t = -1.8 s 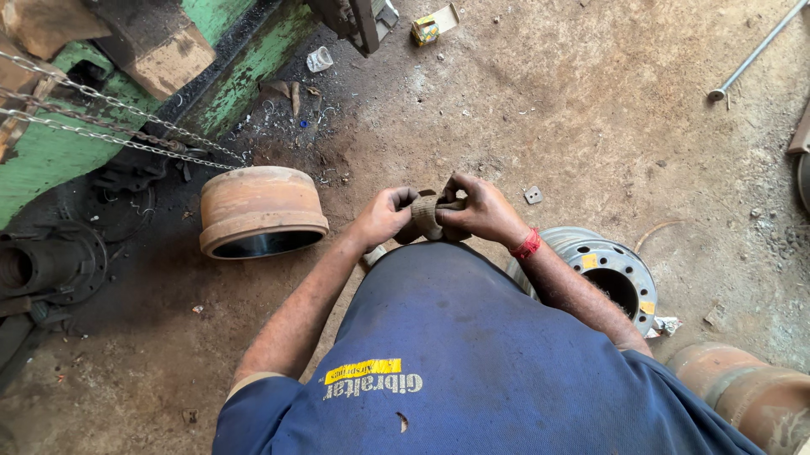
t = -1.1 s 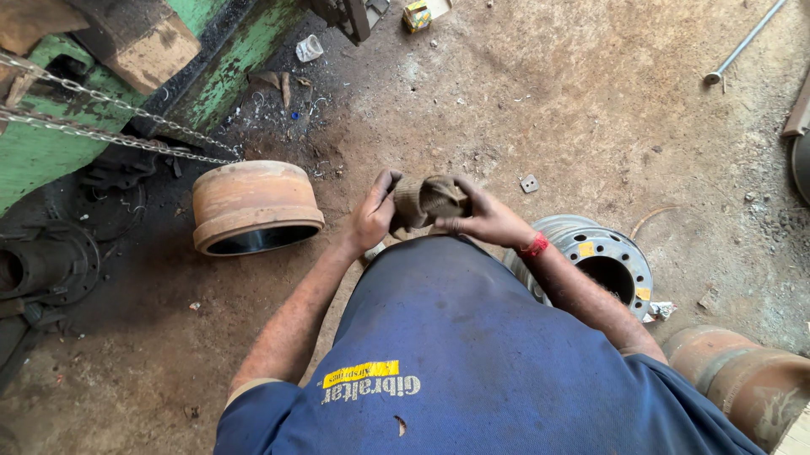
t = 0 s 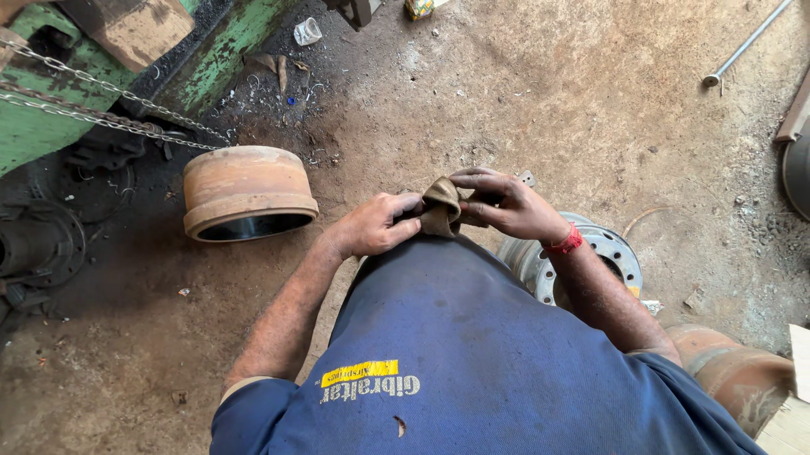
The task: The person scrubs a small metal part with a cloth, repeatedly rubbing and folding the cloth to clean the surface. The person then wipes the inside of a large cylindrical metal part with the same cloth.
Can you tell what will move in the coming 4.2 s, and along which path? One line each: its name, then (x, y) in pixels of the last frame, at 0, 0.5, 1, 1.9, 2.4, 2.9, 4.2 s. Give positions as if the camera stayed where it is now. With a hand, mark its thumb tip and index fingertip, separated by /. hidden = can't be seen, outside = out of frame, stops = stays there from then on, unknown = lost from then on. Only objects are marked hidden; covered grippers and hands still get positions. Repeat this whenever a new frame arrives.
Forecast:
knotted olive-brown cloth strap: (440, 206) (450, 207) (456, 210) (444, 203) (443, 197) (443, 185) (434, 210)
left hand: (417, 226)/(423, 215) (406, 210)/(402, 210) (432, 232)/(435, 211) (412, 220)/(428, 193) (424, 215)/(435, 199) (424, 198)/(429, 170) (413, 226)/(415, 220)
right hand: (464, 211)/(447, 182) (472, 211)/(465, 199) (474, 204)/(462, 198) (463, 228)/(452, 182) (465, 226)/(455, 175) (469, 206)/(467, 166) (467, 237)/(461, 199)

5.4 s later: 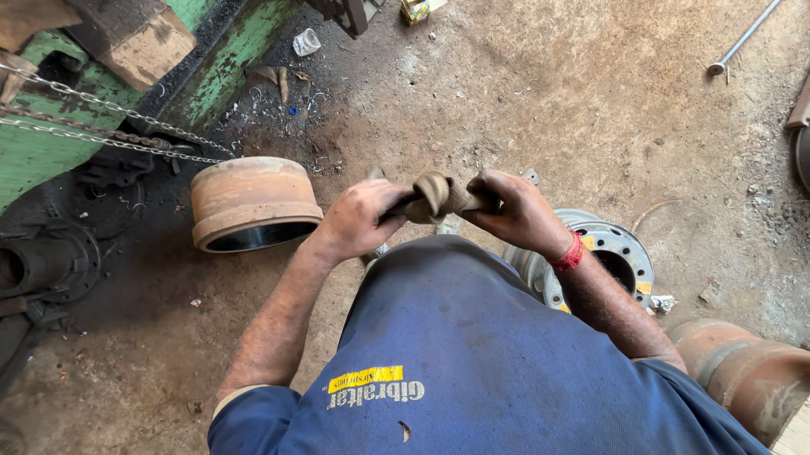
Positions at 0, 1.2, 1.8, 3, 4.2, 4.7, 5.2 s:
knotted olive-brown cloth strap: (434, 197) (421, 215) (440, 199) (427, 195) (432, 214) (429, 202) (417, 191)
left hand: (404, 216)/(414, 193) (404, 226)/(419, 221) (391, 207)/(400, 190) (406, 222)/(413, 201) (408, 210)/(413, 207) (435, 226)/(408, 183) (395, 186)/(398, 198)
right hand: (461, 217)/(470, 195) (465, 233)/(469, 217) (463, 240)/(456, 204) (449, 212)/(445, 168) (455, 203)/(452, 198) (441, 194)/(441, 184) (435, 221)/(418, 158)

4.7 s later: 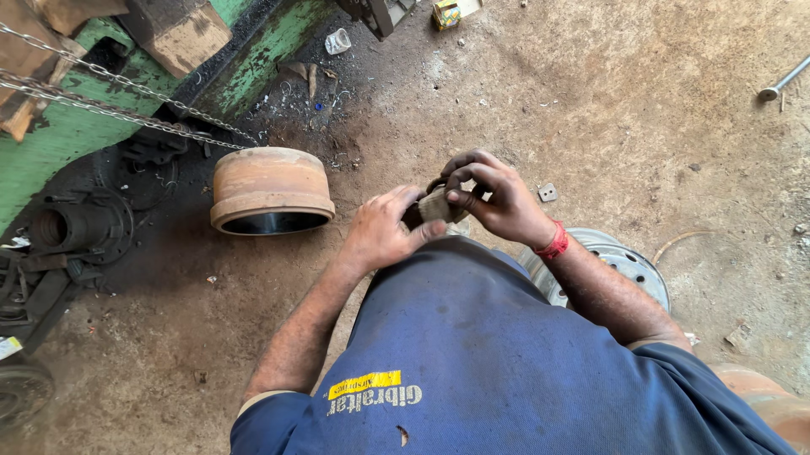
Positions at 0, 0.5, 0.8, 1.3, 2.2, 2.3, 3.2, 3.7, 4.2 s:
knotted olive-brown cloth strap: (437, 206) (426, 194) (420, 199) (418, 216) (405, 223) (402, 220) (410, 214) (423, 204) (395, 146)
left hand: (441, 230)/(419, 185) (404, 188)/(409, 198) (422, 242)/(407, 193) (436, 239)/(411, 221) (390, 229)/(399, 222) (384, 217)/(397, 215) (383, 241)/(393, 220) (396, 219)/(415, 190) (385, 159)/(394, 148)
right hand: (449, 199)/(450, 189) (440, 225)/(429, 161) (448, 227)/(434, 174) (441, 225)/(436, 205) (458, 221)/(442, 213) (477, 200)/(457, 191) (463, 157)/(457, 158) (434, 125)/(434, 105) (433, 167)/(439, 147)

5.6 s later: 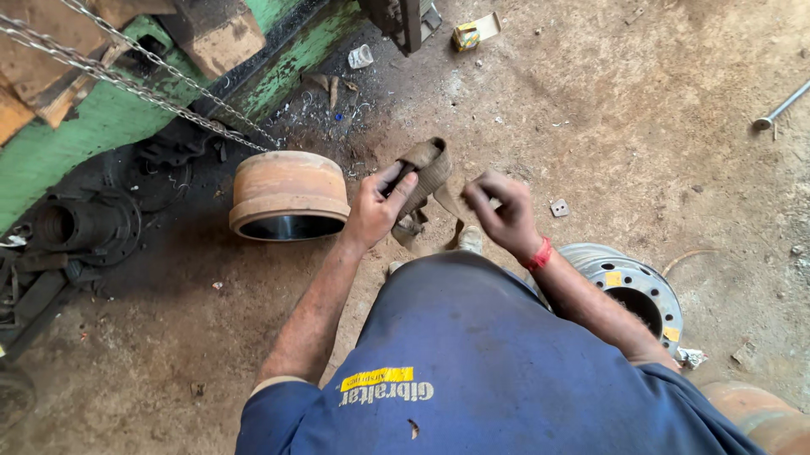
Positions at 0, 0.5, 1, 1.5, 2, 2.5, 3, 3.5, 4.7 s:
knotted olive-brown cloth strap: (425, 173) (426, 167) (432, 178) (451, 182) (466, 181) (465, 199) (462, 218) (462, 220) (452, 218)
left hand: (411, 182)/(421, 177) (414, 177)/(421, 168) (409, 180)/(421, 171) (428, 188)/(433, 178) (435, 197)/(450, 191) (441, 207)/(449, 197) (448, 216)/(451, 206) (446, 218)/(451, 209) (437, 211)/(437, 194)
right hand: (458, 192)/(458, 190) (443, 207)/(438, 204) (483, 217)/(462, 193) (477, 189)/(477, 172) (492, 167)/(495, 158) (482, 182)/(484, 165) (482, 196)/(481, 191) (481, 202)/(475, 196) (487, 223)/(478, 218)

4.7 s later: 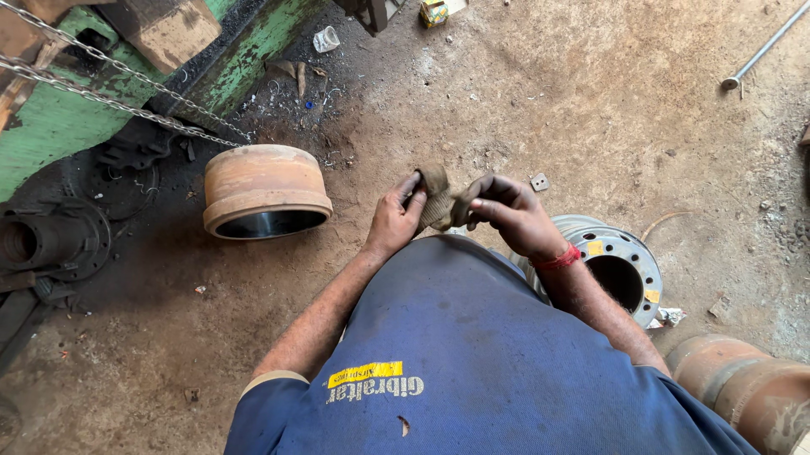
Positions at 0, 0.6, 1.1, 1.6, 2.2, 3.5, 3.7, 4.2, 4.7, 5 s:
knotted olive-brown cloth strap: (438, 200) (434, 210) (413, 206) (427, 208) (410, 205) (394, 186) (396, 184) (403, 175) (385, 169) (384, 169)
left hand: (422, 193)/(421, 175) (434, 209)/(440, 209) (400, 200)/(412, 186) (413, 193)/(420, 173) (398, 188)/(407, 172) (374, 178)/(381, 165) (373, 170)/(380, 161) (411, 187)/(403, 162) (386, 171)/(382, 151) (390, 175)/(385, 155)
right hand: (474, 203)/(465, 198) (432, 201)/(426, 189) (483, 211)/(479, 213) (487, 245)/(475, 248) (435, 222)/(426, 201) (412, 205)/(414, 203) (420, 177)/(419, 181) (431, 170)/(430, 175) (423, 218)/(428, 183) (450, 198)/(438, 188)

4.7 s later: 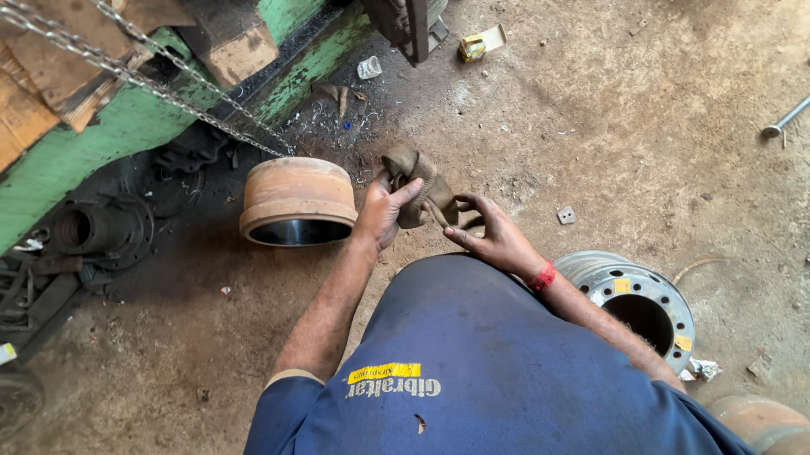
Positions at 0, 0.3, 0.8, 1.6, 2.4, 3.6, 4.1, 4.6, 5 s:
knotted olive-brown cloth strap: (418, 183) (417, 182) (434, 186) (457, 202) (461, 209) (459, 198) (462, 210) (463, 221) (469, 221)
left hand: (418, 185)/(416, 167) (422, 189)/(418, 171) (435, 196)/(437, 169) (459, 207)/(451, 177) (464, 228)/(448, 173) (460, 208)/(458, 186) (455, 241)/(462, 198) (433, 250)/(444, 219) (422, 238)/(439, 226)
right hand: (450, 233)/(457, 201) (479, 215)/(467, 205) (469, 227)/(470, 194) (472, 224)/(466, 203) (470, 218)/(459, 202) (476, 199)/(469, 188) (483, 201)/(488, 186) (497, 225)/(489, 201) (504, 222)/(500, 198)

